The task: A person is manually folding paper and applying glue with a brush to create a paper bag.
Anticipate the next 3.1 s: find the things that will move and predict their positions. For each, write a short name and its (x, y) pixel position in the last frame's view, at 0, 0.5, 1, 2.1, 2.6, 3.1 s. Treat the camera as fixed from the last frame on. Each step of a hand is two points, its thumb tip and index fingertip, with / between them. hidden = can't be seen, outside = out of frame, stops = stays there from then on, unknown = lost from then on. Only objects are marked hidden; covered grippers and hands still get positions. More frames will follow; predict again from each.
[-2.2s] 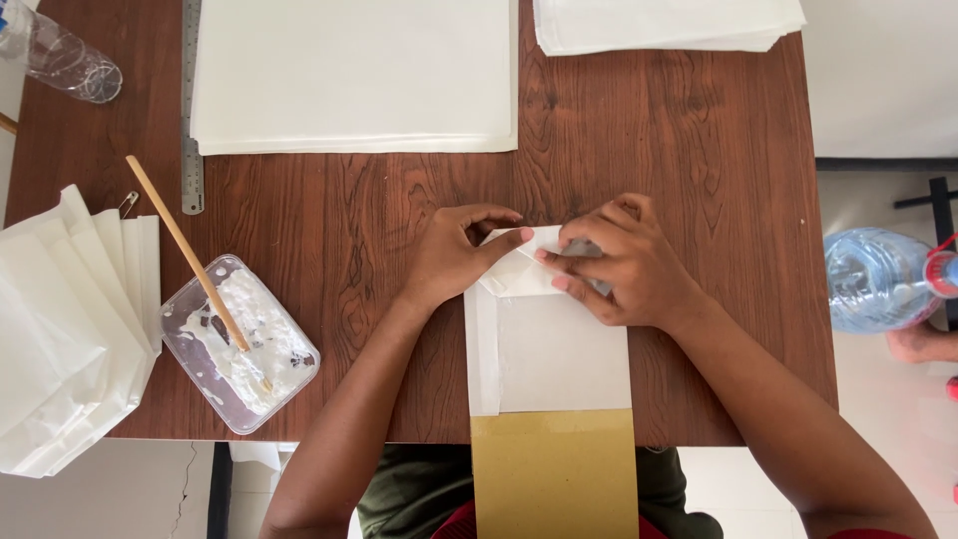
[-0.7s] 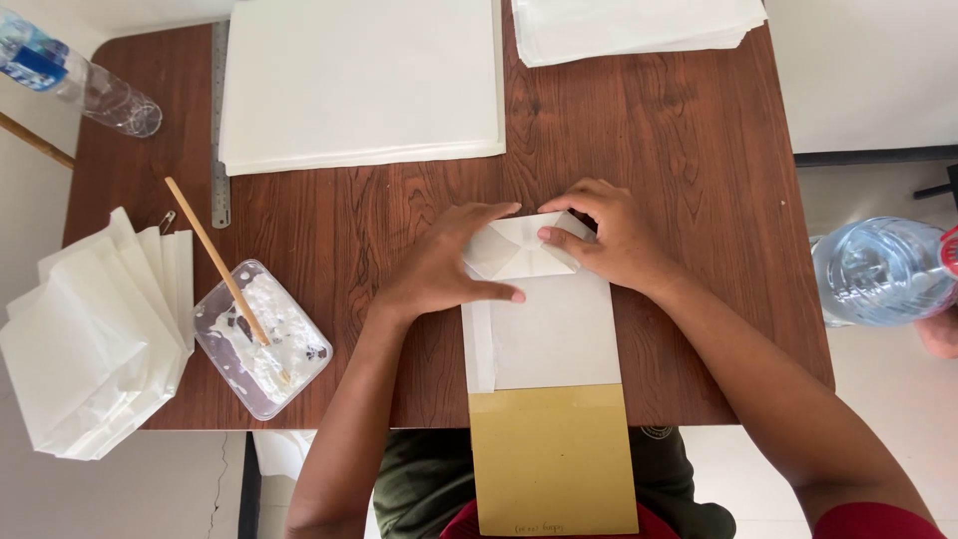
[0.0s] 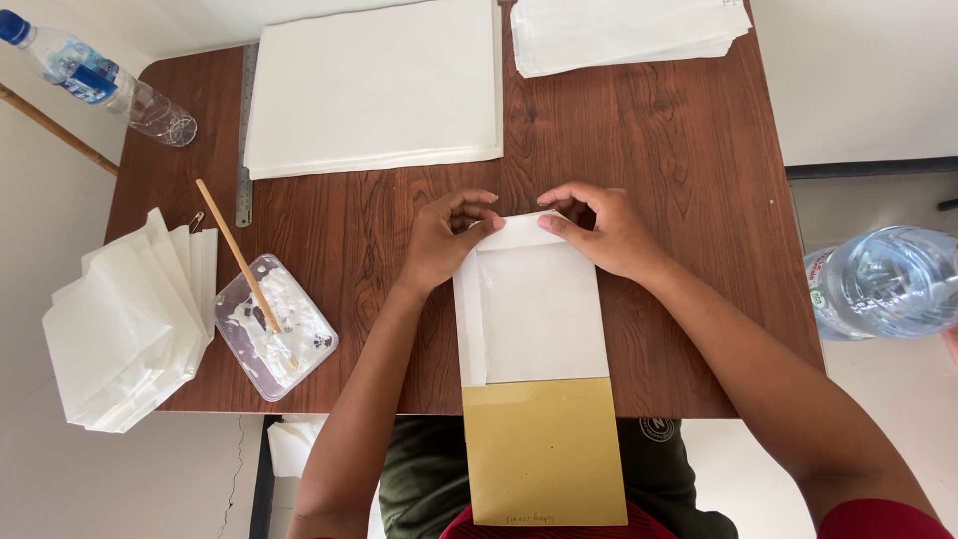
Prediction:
yellow cardboard template: (540, 431) (545, 436) (499, 378) (189, 385) (267, 357) (411, 302)
folded white paper bag: (530, 304) (541, 307) (642, 272) hidden hidden (792, 269)
left hand: (499, 224)/(494, 197) (512, 227)/(505, 192) (374, 342)/(375, 285) (247, 453)/(240, 443) (153, 398)/(157, 403) (343, 284)/(317, 280)
right hand: (543, 221)/(540, 201) (561, 221)/(550, 198) (758, 199)/(770, 239) unknown

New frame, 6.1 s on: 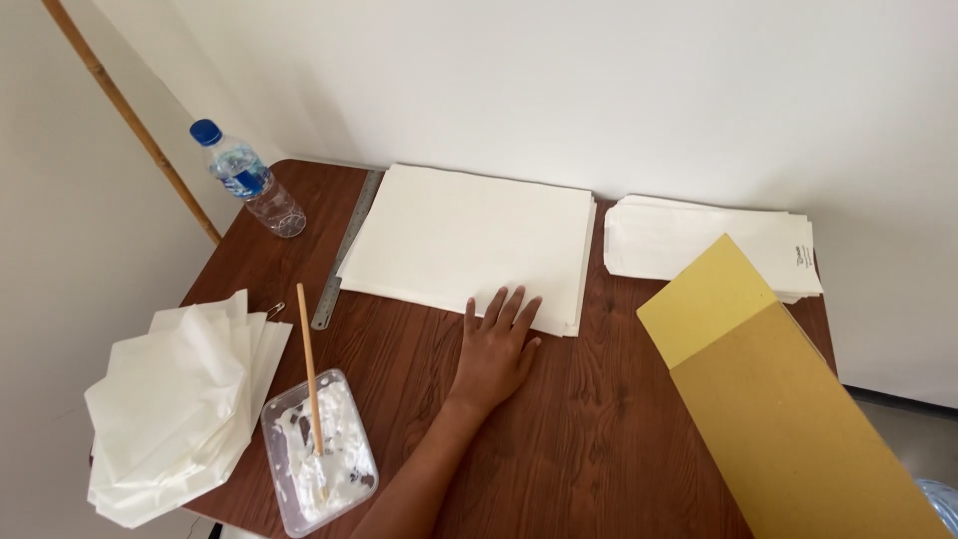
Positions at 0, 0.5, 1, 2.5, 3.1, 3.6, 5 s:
yellow cardboard template: hidden hidden (827, 444) (603, 455) (609, 440) stops
white paper sheet: (472, 243) (479, 274) (564, 437) (518, 533) (528, 523) (526, 519) (531, 515)
left hand: (534, 343)/(538, 300) (540, 347)/(563, 320) (641, 521)/(650, 485) (513, 527)/(516, 470) (509, 518)/(501, 452) (510, 515)/(500, 448) (510, 510)/(503, 444)

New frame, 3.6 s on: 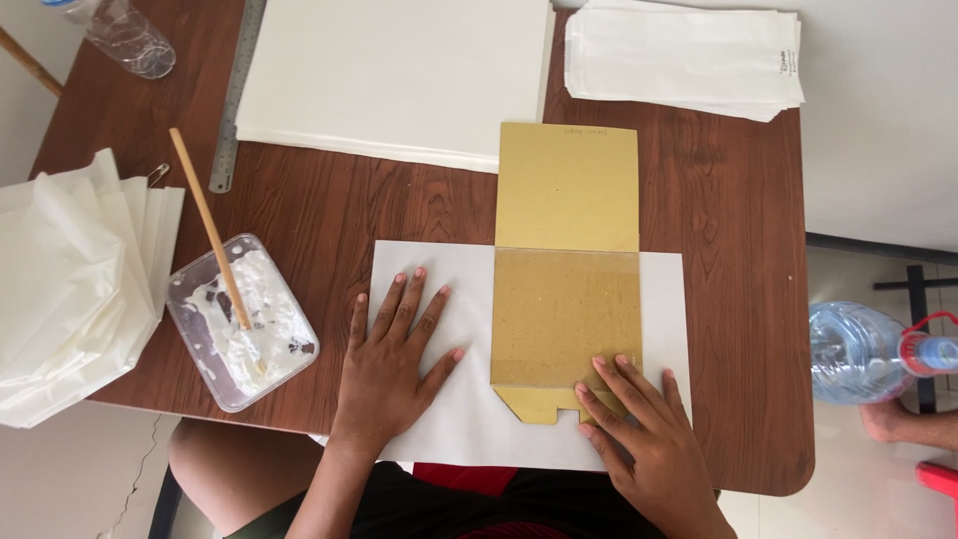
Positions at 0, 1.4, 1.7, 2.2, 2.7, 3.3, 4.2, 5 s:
yellow cardboard template: (566, 273) (567, 268) (566, 269) (566, 269) (566, 269) (570, 208) stops
white paper sheet: (479, 355) (485, 352) (477, 353) (477, 353) (508, 357) (573, 347) (583, 360) (581, 355)
left hand: (461, 351)/(445, 286) (461, 347)/(448, 283) (427, 337)/(426, 288) (383, 474)/(401, 478) (523, 477)/(507, 472) (611, 475)/(585, 458) (560, 385)/(575, 307) (562, 402)/(576, 309)
right hand: (585, 428)/(577, 388) (589, 420)/(582, 384) (588, 424)/(582, 384) (586, 419)/(579, 387) (589, 425)/(577, 401) (626, 417)/(618, 365) (647, 407)/(642, 348) (635, 427)/(647, 381)

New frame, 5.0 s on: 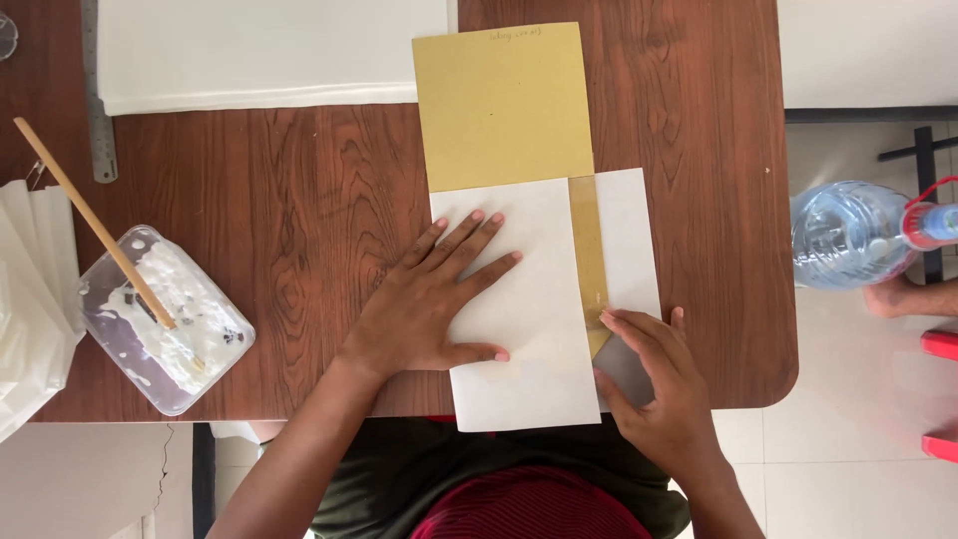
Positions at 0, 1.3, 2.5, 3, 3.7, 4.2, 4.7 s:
left hand: (512, 359)/(518, 254) (508, 365)/(514, 254) (526, 297)/(541, 215) (522, 284)/(539, 215) (528, 302)/(538, 214) (524, 303)/(533, 213) (516, 310)/(527, 216)
right hand: (598, 370)/(604, 321) (592, 360)/(586, 329) (566, 399)/(549, 358) (475, 508)/(437, 423) (620, 340)/(622, 290) (611, 314)/(620, 265) (611, 346)/(643, 262)

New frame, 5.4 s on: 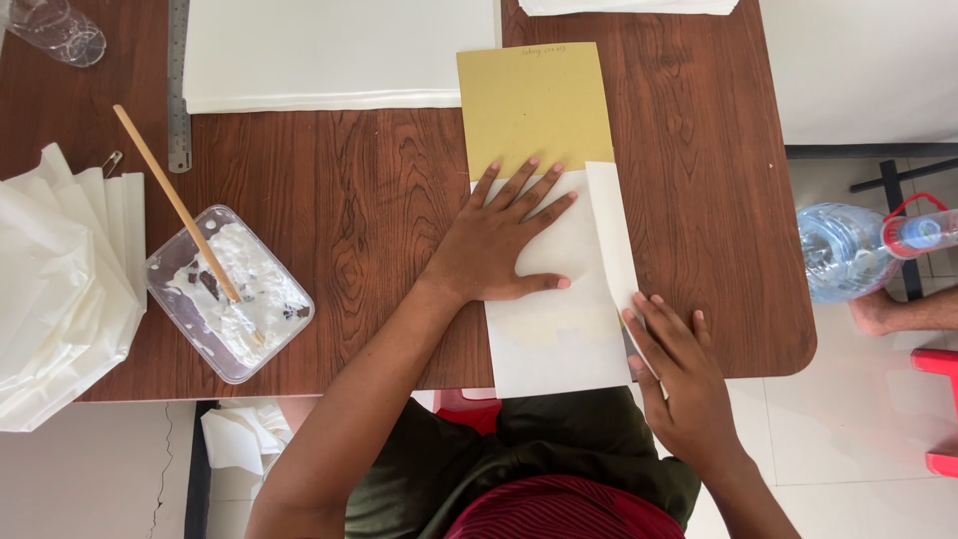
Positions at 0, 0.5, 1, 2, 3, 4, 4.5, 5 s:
left hand: (570, 284)/(575, 192) (576, 278)/(577, 187) (577, 279)/(579, 187) (605, 252)/(599, 183) (584, 227)/(591, 177) (582, 226)/(588, 179) (584, 227)/(590, 177) (581, 231)/(578, 202)
right hand: (637, 358)/(627, 313) (625, 354)/(612, 321) (618, 363)/(605, 325) (617, 423)/(615, 354) (574, 475)/(607, 371) (573, 453)/(602, 334) (607, 441)/(621, 374) (648, 348)/(662, 317)

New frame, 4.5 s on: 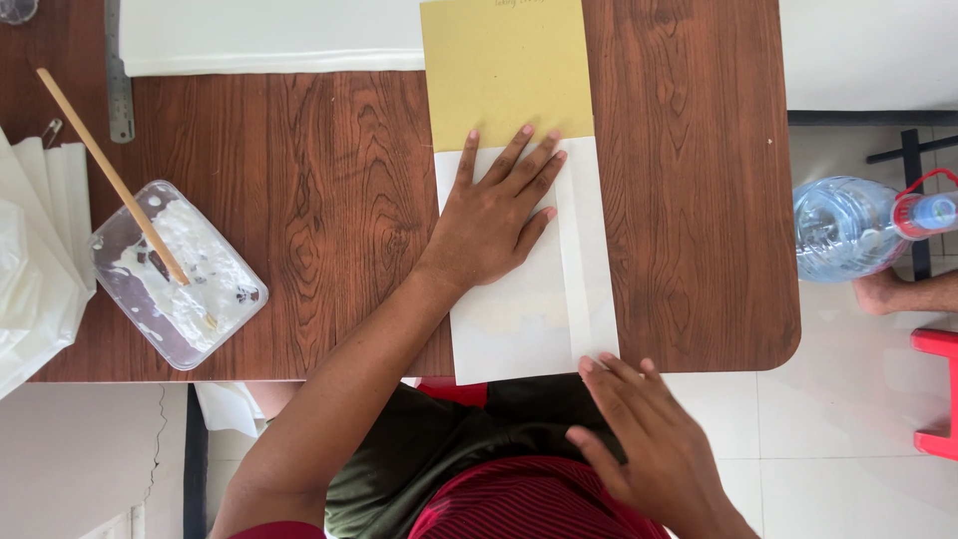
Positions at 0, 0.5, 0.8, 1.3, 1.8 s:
white paper sheet: (527, 264) (525, 274) (540, 258) (558, 268) (558, 268)
left hand: (554, 207)/(563, 150) (550, 211)/(548, 179) (551, 214)/(544, 187) (550, 233)/(546, 197) (568, 212)/(589, 191)
right hand: (565, 434)/(583, 366) (616, 339)/(631, 308) (676, 335)/(665, 306) (597, 232)/(575, 212) (43, 165)/(124, 173)

